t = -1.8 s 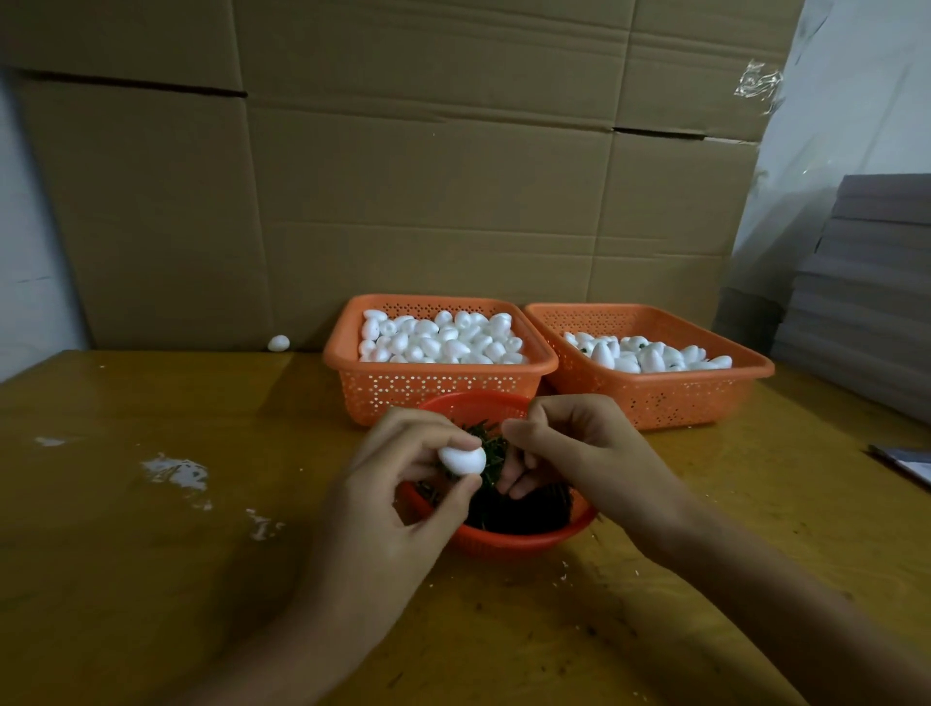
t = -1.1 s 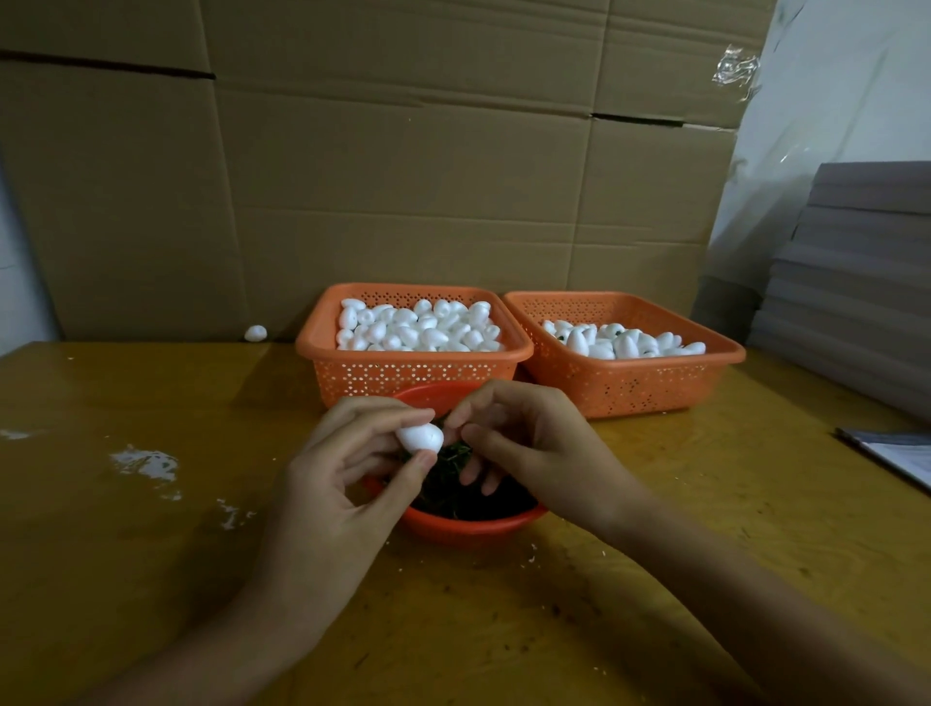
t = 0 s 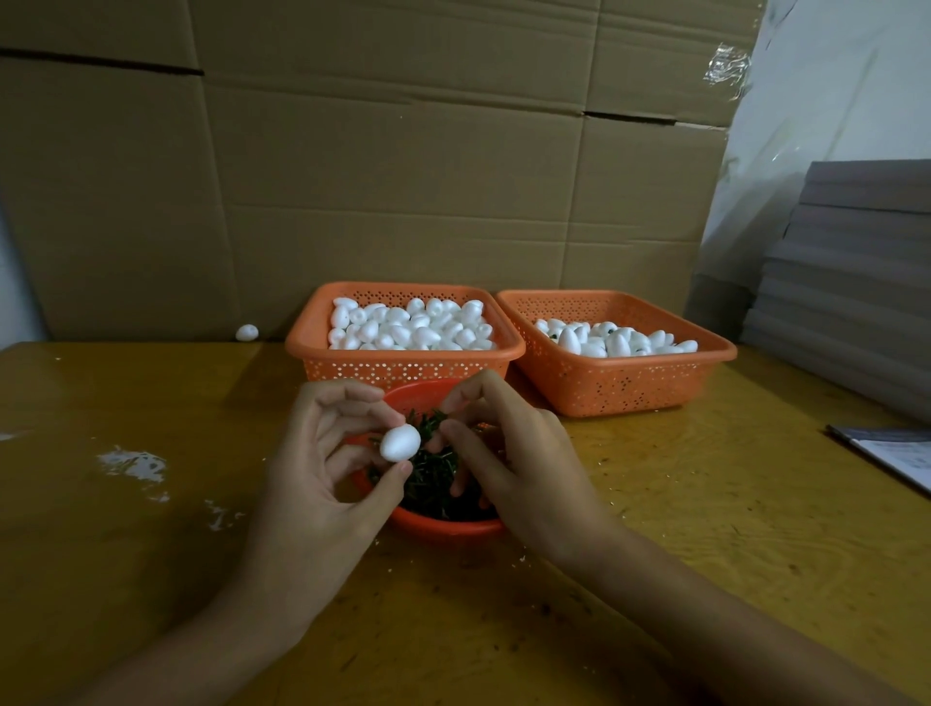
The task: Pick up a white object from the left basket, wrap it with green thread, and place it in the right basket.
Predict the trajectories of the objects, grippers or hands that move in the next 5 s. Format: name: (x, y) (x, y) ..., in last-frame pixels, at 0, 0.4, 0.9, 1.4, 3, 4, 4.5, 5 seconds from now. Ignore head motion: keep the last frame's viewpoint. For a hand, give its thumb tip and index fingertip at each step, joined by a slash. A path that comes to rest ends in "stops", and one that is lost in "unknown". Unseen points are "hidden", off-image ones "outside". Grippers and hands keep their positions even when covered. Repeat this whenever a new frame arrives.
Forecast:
white foam egg: (400, 443) (401, 446) (395, 436) (377, 417) hidden hidden hidden hidden
left hand: (408, 472)/(382, 402) (416, 477)/(399, 406) (414, 457)/(400, 416) (378, 423)/(371, 399) (479, 542)/(474, 542) unknown
right hand: (449, 424)/(451, 414) (450, 429)/(450, 417) (443, 435)/(447, 416) (437, 434)/(438, 430) (432, 461)/(459, 499) (425, 460)/(429, 483) (425, 465)/(432, 475) (456, 428)/(454, 409)

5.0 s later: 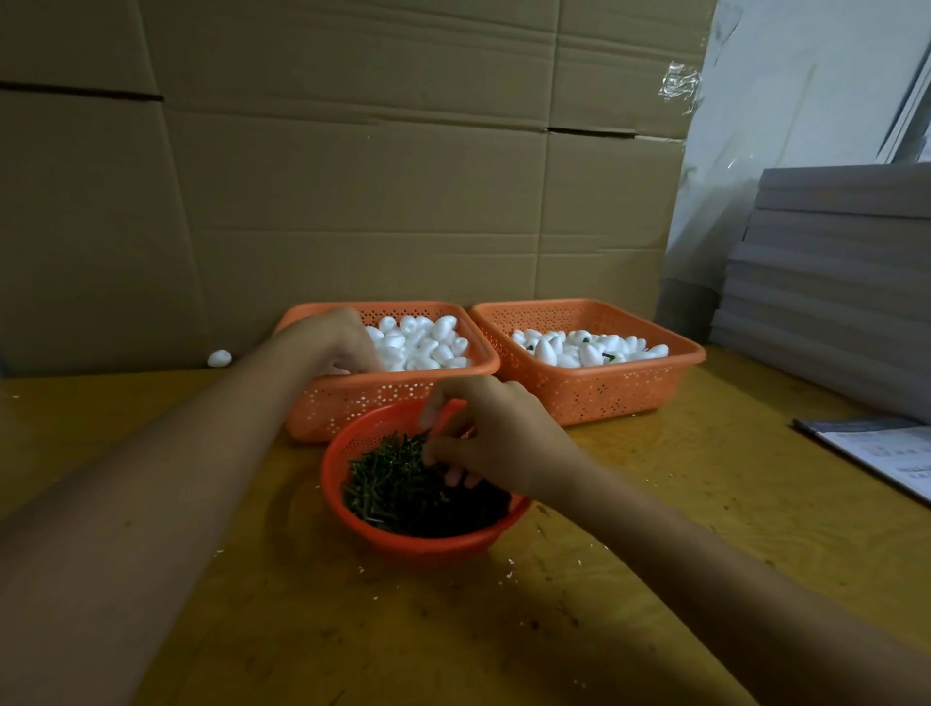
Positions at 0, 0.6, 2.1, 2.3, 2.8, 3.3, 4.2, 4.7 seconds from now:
white foam egg: hidden (390, 384) (360, 467) (363, 468) (363, 472) (357, 463) stops
left hand: (371, 379)/(369, 358) (398, 364)/(377, 344) (379, 488)/(362, 426) (374, 493)/(376, 461) (390, 492)/(384, 441) (375, 477)/(365, 438) (366, 487)/(364, 461) (376, 475)/(361, 448)
right hand: (437, 447)/(434, 428) (455, 409)/(465, 410) (419, 437)/(436, 443) (418, 438)/(434, 443) (415, 439)/(433, 441) (411, 446)/(432, 451) (403, 458)/(428, 459) (409, 451)/(419, 438)

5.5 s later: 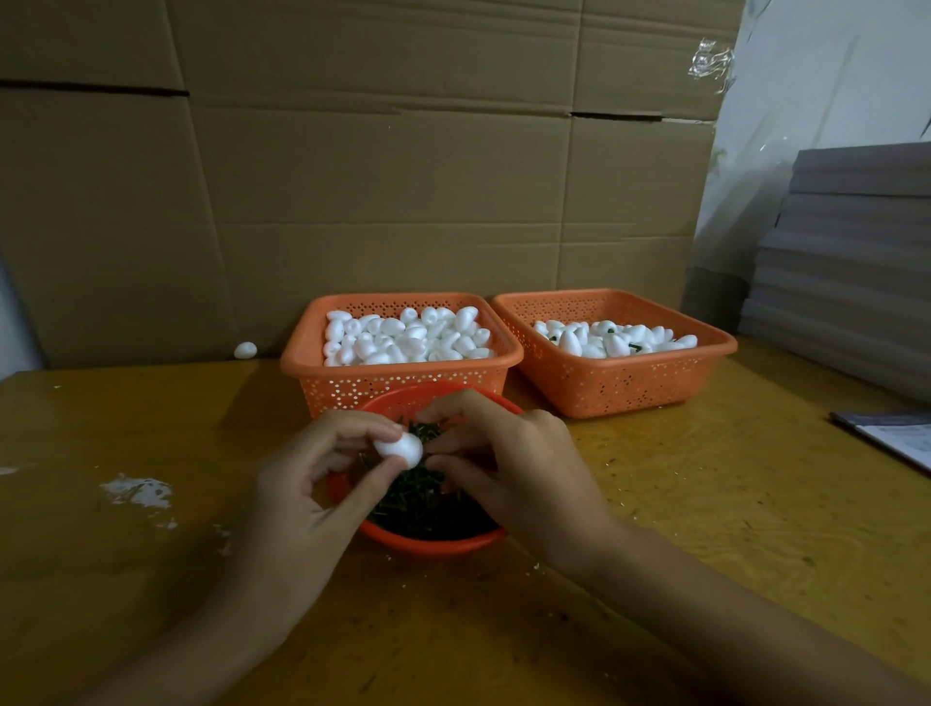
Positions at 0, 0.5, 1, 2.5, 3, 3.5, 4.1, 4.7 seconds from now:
white foam egg: (400, 448) hidden hidden (600, 348) stops
white foam egg: hidden hidden hidden hidden hidden (410, 331) (378, 281) (395, 416)

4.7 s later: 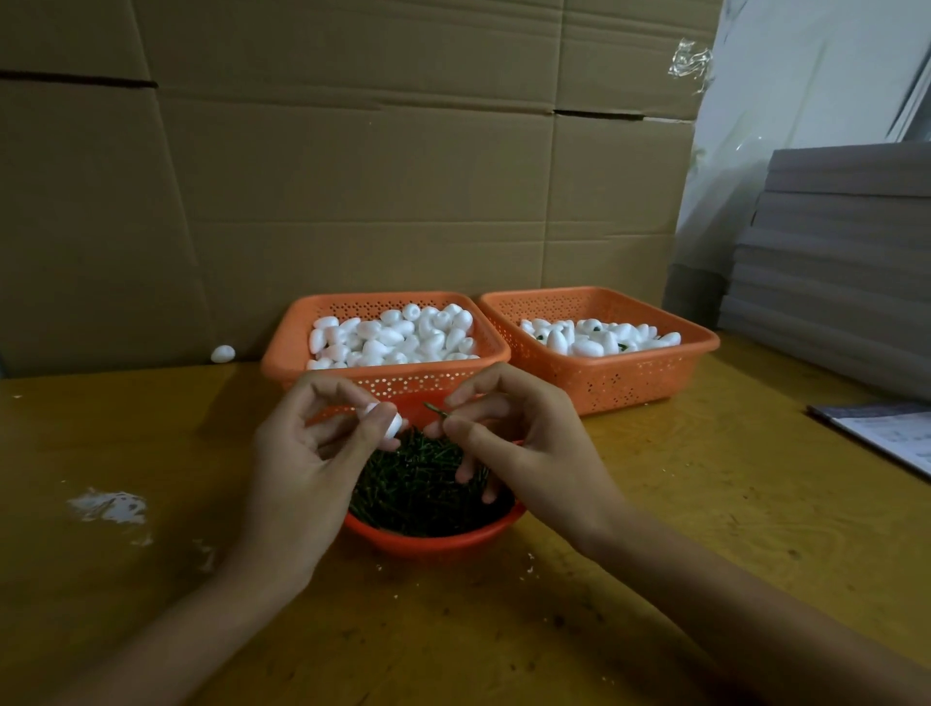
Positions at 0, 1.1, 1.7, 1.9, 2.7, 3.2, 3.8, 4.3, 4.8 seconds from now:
white foam egg: (384, 422) (371, 420) (378, 418) (383, 419) (478, 353) (599, 326) stops
short green stem: (435, 410) (417, 434) (417, 433) (416, 434) hidden hidden hidden hidden hidden
left hand: (387, 411)/(371, 407) (372, 441)/(354, 395) (369, 432)/(376, 386) (375, 431)/(388, 399) (437, 466)/(442, 391) (466, 488)/(468, 533) (444, 476)/(448, 450) (445, 474)/(440, 431) (390, 334)/(391, 339)
right hand: (456, 424)/(460, 410) (435, 441)/(444, 437) (432, 446)/(445, 436) (430, 446)/(445, 438) (489, 379)/(501, 372) (636, 335)/(631, 330) (452, 456)/(454, 434) (450, 449)/(455, 438) (452, 453)/(468, 445)

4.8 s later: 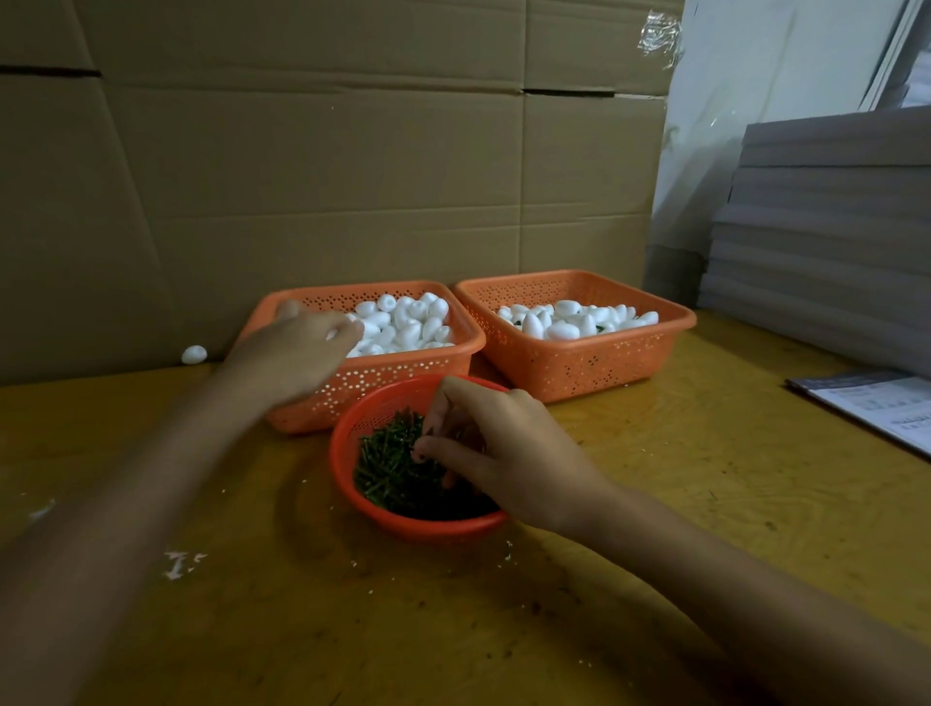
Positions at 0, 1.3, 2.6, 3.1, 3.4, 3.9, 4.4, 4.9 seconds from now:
white foam egg: hidden (396, 385) (400, 450) (394, 451) (356, 425) (346, 416) (359, 422) (363, 425)
short green stem: hidden hidden hidden (407, 416) (396, 428) (395, 420) (420, 397) (415, 407)
left hand: (359, 325)/(363, 331) (413, 397)/(402, 357) (417, 469)/(418, 444) (423, 463)/(406, 425) (373, 436)/(342, 411) (352, 426)/(336, 391) (361, 432)/(358, 397) (372, 441)/(358, 406)
right hand: (424, 443)/(440, 434) (417, 435)/(434, 430) (416, 429)/(426, 425) (413, 432)/(426, 428) (417, 432)/(427, 421) (422, 426)/(408, 408) (425, 412)/(432, 406) (424, 424)/(421, 411)

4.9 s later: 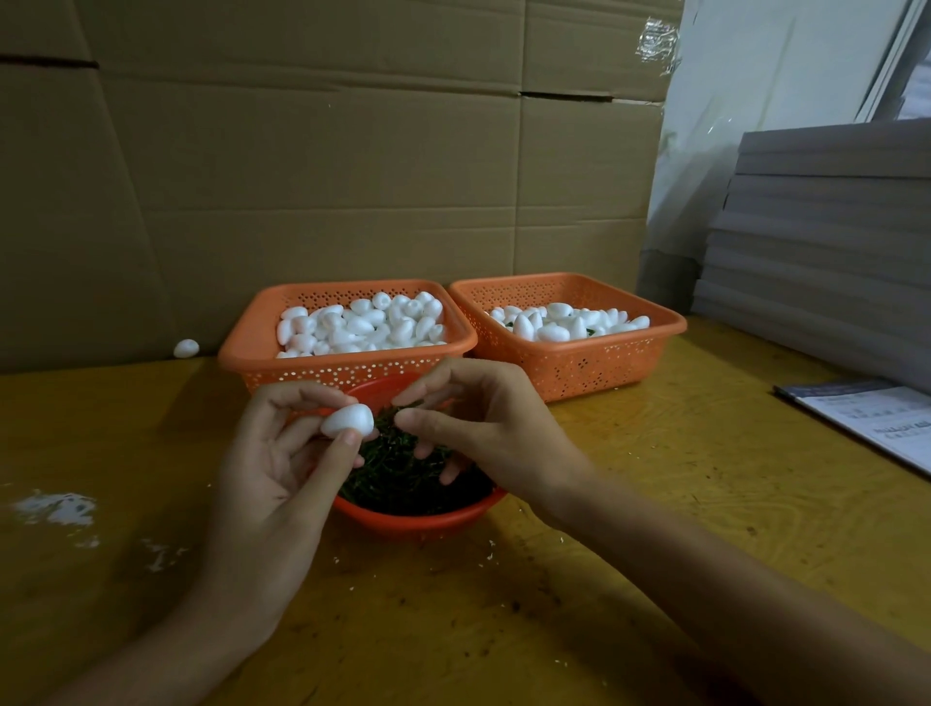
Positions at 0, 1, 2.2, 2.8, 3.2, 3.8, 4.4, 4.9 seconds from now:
white foam egg: hidden hidden hidden hidden hidden hidden (389, 304) (375, 411)
short green stem: (401, 405) (389, 425) hidden hidden hidden hidden hidden hidden
left hand: (356, 438)/(343, 403) (376, 446)/(353, 407) (428, 496)/(422, 533) (426, 493)/(417, 531) (382, 341)/(385, 335) (360, 353)/(355, 341) (411, 312)/(399, 299) (392, 425)/(381, 394)
right hand: (409, 422)/(407, 409) (406, 433)/(403, 423) (553, 295)/(556, 291) (383, 454)/(380, 442) (390, 464)/(378, 438) (389, 469)/(378, 442) (403, 442)/(397, 431) (423, 422)/(421, 405)

